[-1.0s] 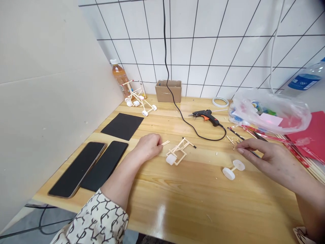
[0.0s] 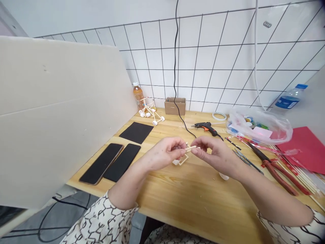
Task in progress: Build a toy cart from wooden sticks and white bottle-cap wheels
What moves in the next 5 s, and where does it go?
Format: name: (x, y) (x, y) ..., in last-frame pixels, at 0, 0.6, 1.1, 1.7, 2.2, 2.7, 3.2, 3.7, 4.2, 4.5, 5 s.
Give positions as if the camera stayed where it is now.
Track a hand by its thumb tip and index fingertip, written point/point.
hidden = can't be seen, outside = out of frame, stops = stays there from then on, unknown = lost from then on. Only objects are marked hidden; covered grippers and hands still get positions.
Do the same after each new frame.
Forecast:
pair of short wooden sticks: (189, 149) (185, 139) (183, 141) (184, 141) (172, 136) (174, 138) (175, 141) (179, 145) (179, 144) (179, 145) (184, 143)
wooden stick cart frame with one white wheel: (182, 158) (182, 158) (182, 158) (182, 158) (182, 152) (181, 154) (180, 155) (182, 148) stops
left hand: (188, 151)/(186, 152) (186, 141)/(188, 140) (182, 141)/(184, 142) (180, 146)/(187, 145) (173, 139)/(175, 137) (175, 140)/(177, 139) (178, 143)/(179, 144) (181, 145)/(183, 147) (182, 146)/(185, 145) stops
right hand: (192, 149)/(192, 150) (191, 138)/(190, 143) (189, 139)/(187, 142) (187, 140)/(187, 143) (196, 145)/(192, 147) (192, 149)/(188, 152) (193, 152)/(193, 156) (188, 147)/(188, 152) stops

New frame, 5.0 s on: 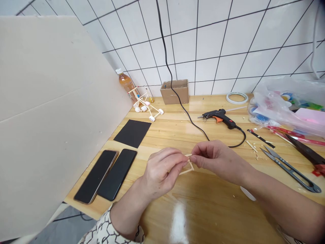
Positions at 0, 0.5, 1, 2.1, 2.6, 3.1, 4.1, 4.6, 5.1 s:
left hand: (183, 163)/(190, 162) (181, 158)/(188, 157) (176, 152)/(186, 151) (183, 160)/(187, 160) (183, 159)/(186, 161) (182, 160)/(185, 162) (184, 161)/(189, 156) stops
right hand: (190, 161)/(194, 164) (192, 160)/(195, 165) (194, 162)/(196, 166) (192, 160)/(191, 159) (192, 159)/(189, 157) (191, 157)/(188, 157) stops

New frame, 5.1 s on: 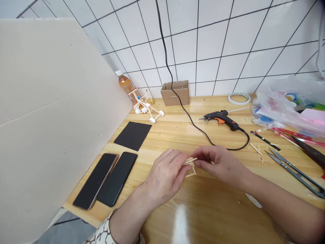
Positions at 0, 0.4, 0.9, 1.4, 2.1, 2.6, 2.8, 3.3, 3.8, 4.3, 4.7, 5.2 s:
right hand: (194, 163)/(189, 163) (194, 163)/(191, 155) (193, 162)/(191, 156) (192, 161)/(189, 159) stops

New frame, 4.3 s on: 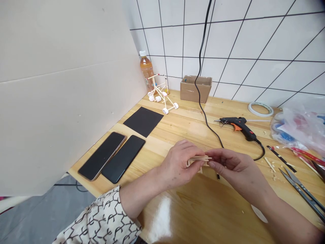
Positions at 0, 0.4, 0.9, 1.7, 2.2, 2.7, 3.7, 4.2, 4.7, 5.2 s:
right hand: (207, 162)/(204, 156) (207, 162)/(203, 157) (207, 160)/(203, 157) (206, 160)/(202, 156) (207, 160)/(203, 158) (208, 161)/(203, 157) (208, 160)/(202, 158) (210, 160)/(202, 157) (212, 161)/(202, 157) (221, 158)/(214, 152)

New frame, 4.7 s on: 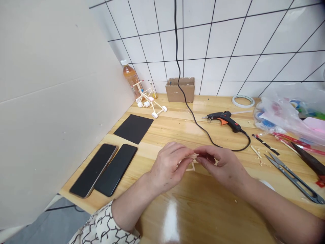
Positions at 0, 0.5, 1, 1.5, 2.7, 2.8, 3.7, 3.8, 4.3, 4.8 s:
black hot glue gun with orange trigger: (224, 117) (224, 117) (224, 117) (224, 117) (225, 117) (226, 118) (233, 123) (232, 123) stops
right hand: (200, 157)/(191, 155) (207, 153)/(200, 149) (286, 158)/(283, 154) (280, 161)/(280, 163) (229, 123)/(232, 126) unknown

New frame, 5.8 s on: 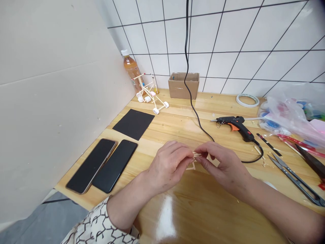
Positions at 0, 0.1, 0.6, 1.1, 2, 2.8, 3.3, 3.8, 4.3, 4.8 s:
black hot glue gun with orange trigger: (235, 123) (235, 123) (235, 123) (235, 123) (235, 123) (235, 123) (236, 122) (238, 119) (270, 104) (263, 130)
right hand: (200, 156)/(196, 157) (200, 156)/(196, 158) (201, 157)/(196, 157) (200, 156)/(197, 158) (201, 156)/(198, 157) (237, 135)/(235, 133) (249, 133)/(253, 131) (241, 127)/(244, 128) (269, 120)/(269, 120) (263, 152)/(260, 148)

